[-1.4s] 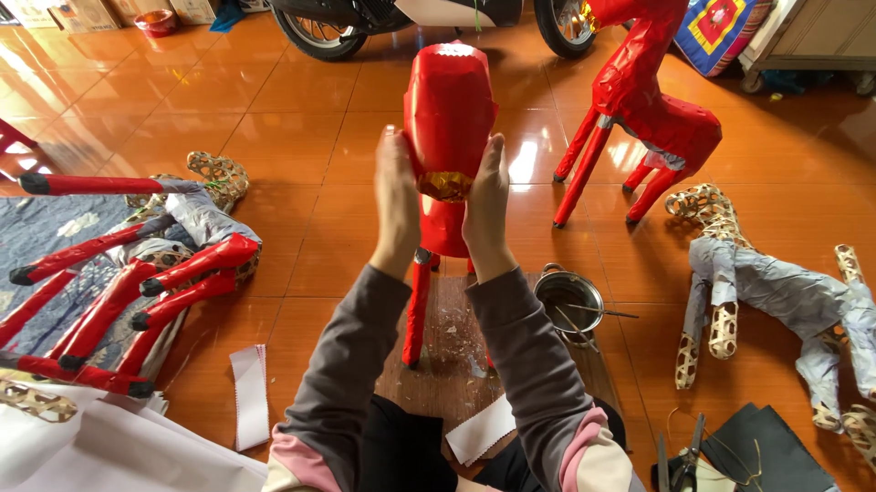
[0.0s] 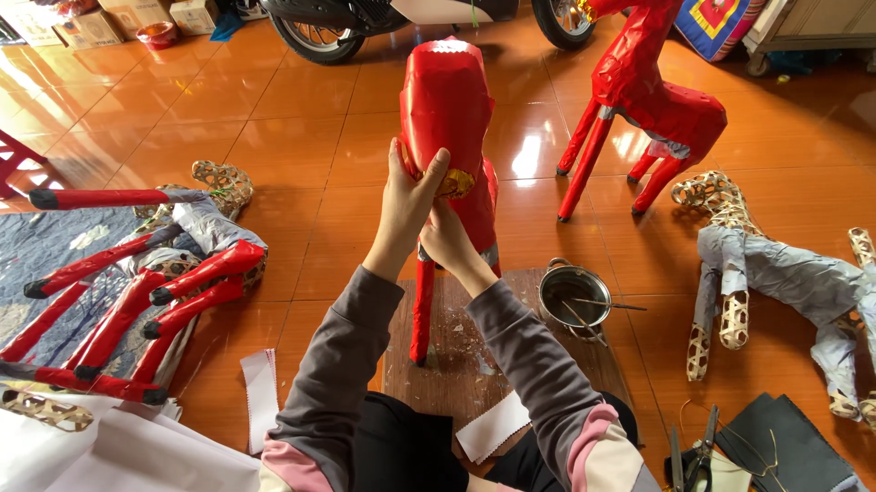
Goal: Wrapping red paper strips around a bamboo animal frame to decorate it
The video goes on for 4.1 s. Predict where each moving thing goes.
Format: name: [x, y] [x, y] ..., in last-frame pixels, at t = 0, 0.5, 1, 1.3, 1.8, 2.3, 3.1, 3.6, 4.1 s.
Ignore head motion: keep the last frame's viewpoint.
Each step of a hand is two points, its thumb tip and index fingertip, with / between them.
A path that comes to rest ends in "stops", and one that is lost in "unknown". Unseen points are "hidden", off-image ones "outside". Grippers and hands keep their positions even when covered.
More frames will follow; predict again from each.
red paper horse with gold muzzle: [452, 191] [447, 197] [454, 197] [452, 194] [451, 194] [447, 196] [472, 163] [451, 167] [449, 169]
left hand: [455, 142]/[396, 133] [415, 138]/[390, 136] [462, 139]/[410, 128] [454, 139]/[408, 126] [399, 144]/[427, 145] [412, 136]/[390, 135] [436, 149]/[435, 160] [398, 163]/[406, 165] [402, 159]/[420, 156]
right hand: [427, 222]/[412, 193] [476, 180]/[488, 148] [485, 111]/[461, 119] [480, 115]/[473, 119] [477, 141]/[495, 130] [471, 147]/[478, 137] [417, 211]/[420, 188] [391, 212]/[394, 170] [468, 177]/[445, 176]

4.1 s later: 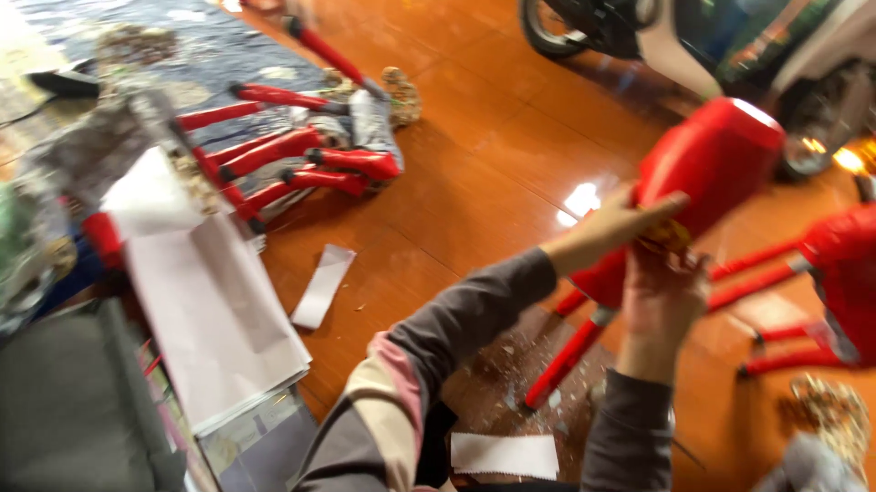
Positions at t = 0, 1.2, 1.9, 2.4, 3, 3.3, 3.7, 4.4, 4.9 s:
red paper horse with gold muzzle: [657, 225] [622, 228] [627, 227] [628, 230] [624, 234] [623, 236] [610, 248] [587, 208] [594, 243]
left hand: [682, 200]/[680, 205] [732, 220]/[684, 137] [699, 236]/[739, 213] [695, 239]/[736, 177] [661, 166]/[661, 157] [632, 169]/[641, 171] [533, 342]/[541, 342] [585, 260]/[576, 246] [537, 212]/[538, 232]
right hand: [703, 252]/[683, 236] [722, 231]/[727, 221] [735, 201]/[731, 199] [742, 203]/[760, 196] [735, 203]/[772, 207] [740, 231]/[764, 232] [609, 453]/[593, 434] [624, 476]/[598, 452] [548, 402]/[579, 383]

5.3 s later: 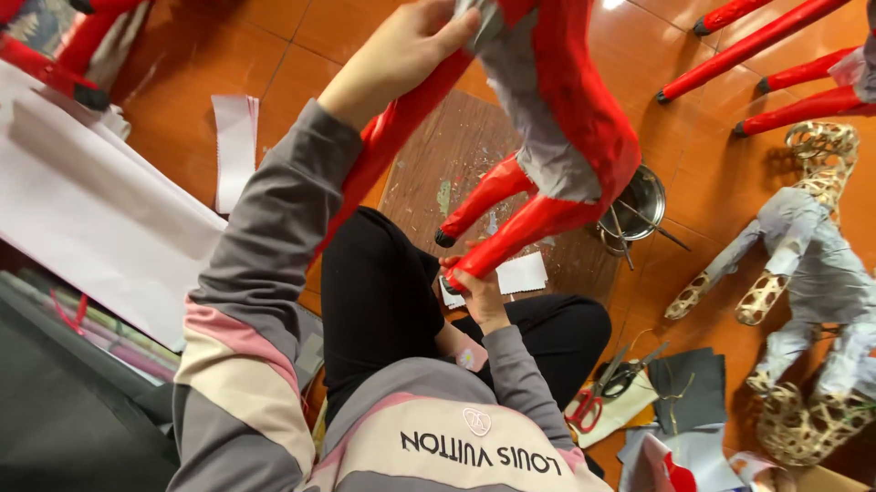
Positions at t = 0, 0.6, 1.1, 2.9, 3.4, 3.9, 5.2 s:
red paper horse with gold muzzle: [554, 102] [505, 110] [489, 105] stops
white paper strip with zigzag edge: [504, 277] [504, 277] [498, 282] hidden [476, 253] stops
left hand: [474, 16]/[455, 41] [373, 233]/[384, 212] [464, 307]/[473, 301] unknown
right hand: [453, 271]/[466, 245] [475, 230]/[482, 222] [573, 303]/[558, 286] outside outside outside outside

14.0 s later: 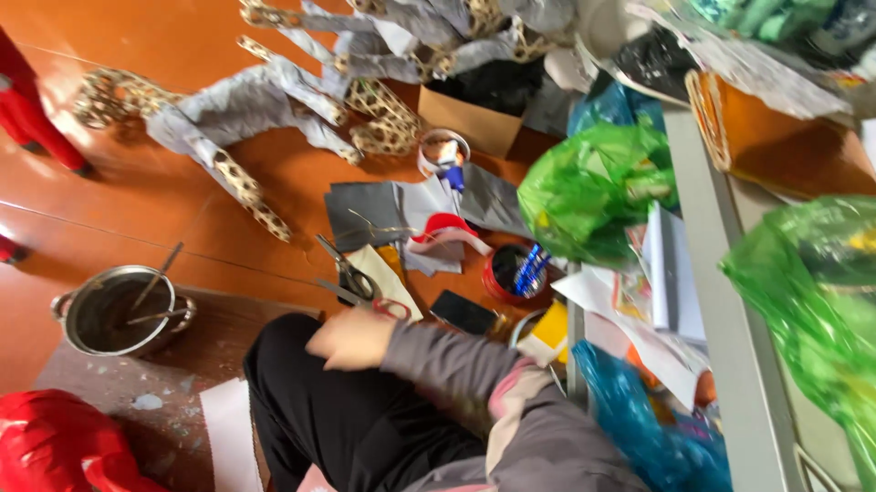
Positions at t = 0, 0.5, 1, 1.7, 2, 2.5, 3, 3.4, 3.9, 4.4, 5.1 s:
red paper horse with gold muzzle: [55, 444] [55, 444] [55, 444] [55, 444] [55, 444] [55, 444] [55, 444] [55, 444] [55, 444] [55, 444] outside
white paper strip with zigzag edge: [230, 435] [230, 435] [230, 435] outside outside [232, 489] outside outside outside outside [230, 460]
right hand: [317, 369]/[312, 348] [257, 435]/[270, 435] [257, 459]/[266, 460] [249, 482]/[242, 488] [248, 480]/[238, 485] [253, 479]/[250, 473] [252, 480]/[249, 475] [247, 487]/[244, 482] [252, 486]/[249, 480] [249, 481]/[256, 474] outside

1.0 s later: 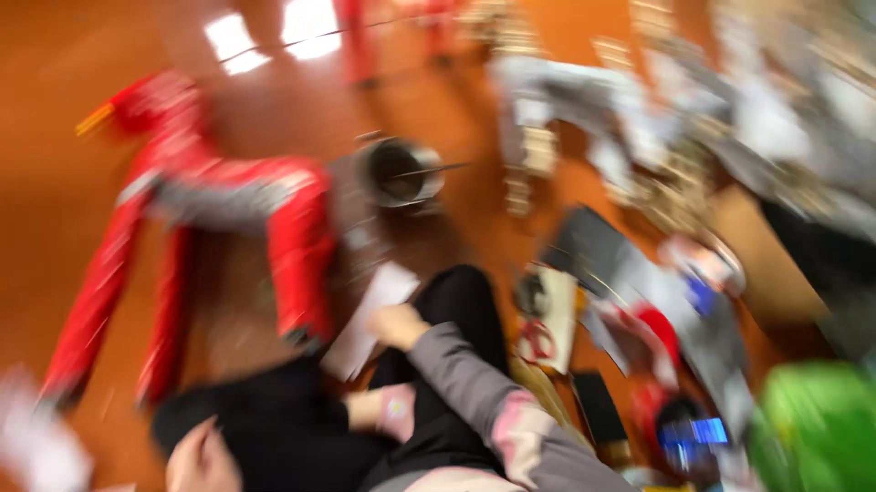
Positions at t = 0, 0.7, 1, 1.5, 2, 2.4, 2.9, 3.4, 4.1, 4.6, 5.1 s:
white paper strip with zigzag edge: [370, 320] [354, 331] [349, 332] [353, 330] [351, 332] [345, 336] [349, 339] [348, 333] [381, 319] stops
left hand: [210, 432]/[216, 421] [191, 454]/[193, 445] [160, 479]/[140, 470] outside outside outside outside [255, 381]/[253, 375] [278, 358]/[269, 364] [286, 357]/[286, 353] [85, 306]/[28, 313]
right hand: [376, 331]/[378, 336] [364, 340]/[355, 337] [363, 338]/[354, 333] [363, 339]/[362, 332] [363, 340]/[362, 334] [359, 341]/[358, 335] [361, 343]/[360, 337] [363, 339]/[368, 338] [264, 322]/[257, 322] [335, 323]/[328, 330] [298, 319]/[307, 299]

